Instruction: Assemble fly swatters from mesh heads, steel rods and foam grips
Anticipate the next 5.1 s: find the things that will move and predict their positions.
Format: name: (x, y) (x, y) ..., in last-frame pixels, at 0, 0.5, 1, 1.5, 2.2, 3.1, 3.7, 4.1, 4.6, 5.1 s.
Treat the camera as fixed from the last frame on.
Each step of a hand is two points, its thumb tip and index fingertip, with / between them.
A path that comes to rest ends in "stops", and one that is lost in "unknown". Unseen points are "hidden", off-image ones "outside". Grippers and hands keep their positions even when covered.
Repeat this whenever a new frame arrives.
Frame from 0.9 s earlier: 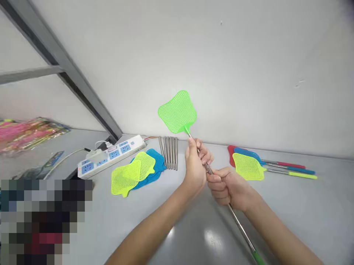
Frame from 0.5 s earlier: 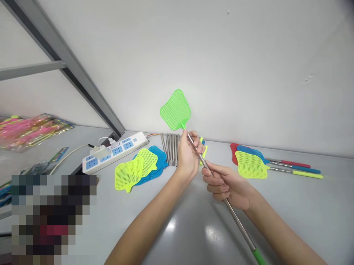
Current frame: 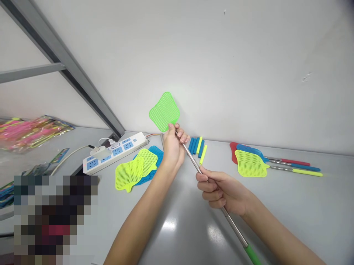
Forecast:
green fly swatter: (198, 168) (206, 171) (212, 172) (215, 172) (220, 172) (208, 146) (221, 158) (217, 162) (219, 165) (235, 158)
left hand: (170, 120)/(178, 126) (178, 129)/(186, 136) (185, 136)/(195, 143) (192, 142)/(203, 150) (191, 135)/(200, 143) (164, 128)/(175, 135) (183, 147)/(199, 153) (184, 153)/(205, 160) (188, 157)/(208, 161) (198, 151)/(221, 153)
right hand: (203, 169)/(208, 181) (208, 172)/(219, 181) (212, 170)/(223, 178) (214, 171)/(225, 177) (212, 162)/(216, 166) (245, 142)/(242, 151) (266, 155)/(268, 168) (257, 158)/(260, 170) (255, 159)/(259, 172) (275, 150)/(280, 165)

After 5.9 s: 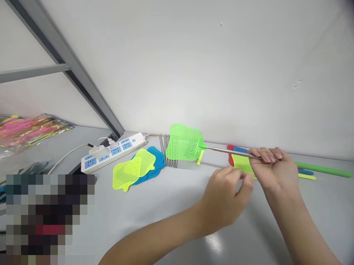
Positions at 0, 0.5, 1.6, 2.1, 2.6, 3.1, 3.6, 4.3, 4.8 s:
green fly swatter: (243, 154) (233, 161) (240, 172) (234, 173) (237, 169) (245, 167) (266, 154) stops
left hand: (248, 176)/(253, 186) (231, 163)/(227, 170) (237, 171)/(229, 187) (237, 169)/(229, 185) (235, 168)/(232, 182) (234, 172)/(229, 182) (207, 139)/(203, 133) (212, 147)/(215, 143) (214, 149)/(216, 146)
right hand: (273, 150)/(281, 160) (259, 145)/(265, 156) (277, 139)/(277, 156) (255, 143)/(258, 160) (276, 137)/(276, 148) (297, 141)/(304, 149) (343, 153)/(351, 161) (336, 148)/(336, 161) (337, 147)/(330, 163)

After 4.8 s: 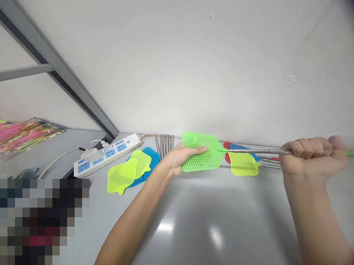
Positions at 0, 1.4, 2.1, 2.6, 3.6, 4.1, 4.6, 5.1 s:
green fly swatter: (259, 151) (203, 150) (213, 153) (218, 156) (216, 153) (217, 156) (215, 155) (203, 145)
left hand: (208, 148)/(211, 144) (180, 141)/(183, 140) (189, 143)/(190, 140) (192, 145)/(192, 145) (198, 145)/(200, 143) (201, 147)/(201, 146) (198, 145)/(200, 144) (175, 135)/(177, 135)
right hand: (330, 141)/(324, 157) (239, 151)/(245, 155) (247, 152)/(252, 161) (253, 154)/(255, 164) (250, 150)/(256, 157) (256, 153)/(258, 163) (247, 155)/(253, 162) (238, 141)/(234, 142)

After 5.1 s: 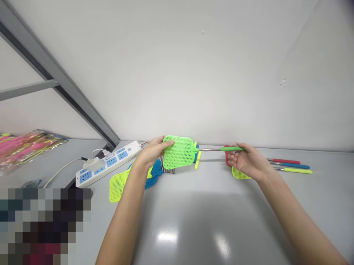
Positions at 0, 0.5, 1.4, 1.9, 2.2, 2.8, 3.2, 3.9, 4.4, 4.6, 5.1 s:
green fly swatter: (204, 150) (205, 148) (209, 148) (214, 152) (214, 148) (212, 152) (218, 153) (225, 157) (232, 157) (245, 160) (268, 170)
left hand: (176, 142)/(177, 141) (175, 138)/(175, 140) (171, 131)/(175, 140) (184, 138)/(189, 147) (182, 136)/(185, 139) (182, 139)/(181, 146) (187, 143)/(185, 150) (199, 151)/(198, 157) (200, 151)/(200, 156) (200, 151)/(199, 156) (184, 148)/(183, 154)
right hand: (238, 144)/(234, 146) (240, 144)/(239, 145) (245, 145)/(245, 143) (252, 143)/(255, 147) (249, 143)/(252, 146) (248, 144)/(251, 149) (245, 143)/(246, 147) (224, 152)/(224, 154) (233, 153)/(233, 157) (243, 158)/(244, 160) (263, 167)/(264, 168)

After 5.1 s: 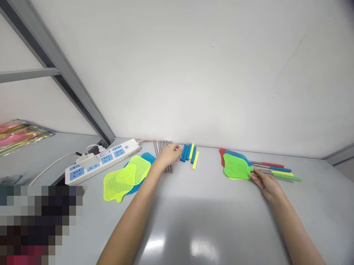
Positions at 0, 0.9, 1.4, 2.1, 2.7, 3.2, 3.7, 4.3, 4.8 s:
steel rod: (173, 153) (174, 157) (174, 156) (205, 162) (222, 176) (211, 176) (208, 175) (211, 176) (212, 176)
left hand: (184, 148)/(182, 154) (177, 157)/(173, 157) (177, 154)/(176, 157) (207, 165)/(201, 168) (215, 181)/(211, 186) (192, 177)/(192, 184) (187, 178)/(188, 185) (190, 181)/(191, 190) (196, 185)/(195, 187)
right hand: (253, 170)/(254, 170) (255, 170)/(256, 174) (259, 170)/(260, 174) (233, 169)/(226, 171) (223, 174)/(218, 175) (218, 173)/(211, 173) (209, 165)/(207, 173) (202, 171)/(198, 178) (202, 174)/(196, 177)

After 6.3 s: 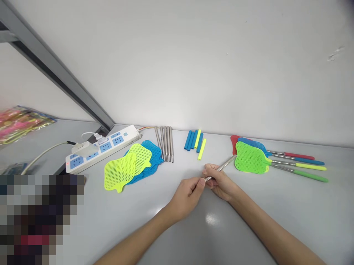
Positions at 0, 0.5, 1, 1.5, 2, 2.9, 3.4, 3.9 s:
steel rod: (220, 169) (219, 169) (222, 168) (219, 169) (215, 172) (190, 150) (191, 150) (193, 149)
left hand: (205, 180)/(202, 198) (205, 182)/(200, 199) (201, 178)/(201, 191) (198, 178)/(192, 192) (200, 183)/(201, 193) (185, 166)/(188, 175) (186, 166)/(188, 176) (186, 164)/(191, 173)
right hand: (203, 172)/(215, 177) (204, 172)/(217, 177) (200, 168)/(208, 177) (209, 160)/(210, 172) (204, 164)/(201, 175) (198, 151)/(205, 140) (198, 140)/(203, 133) (204, 136)/(206, 134)

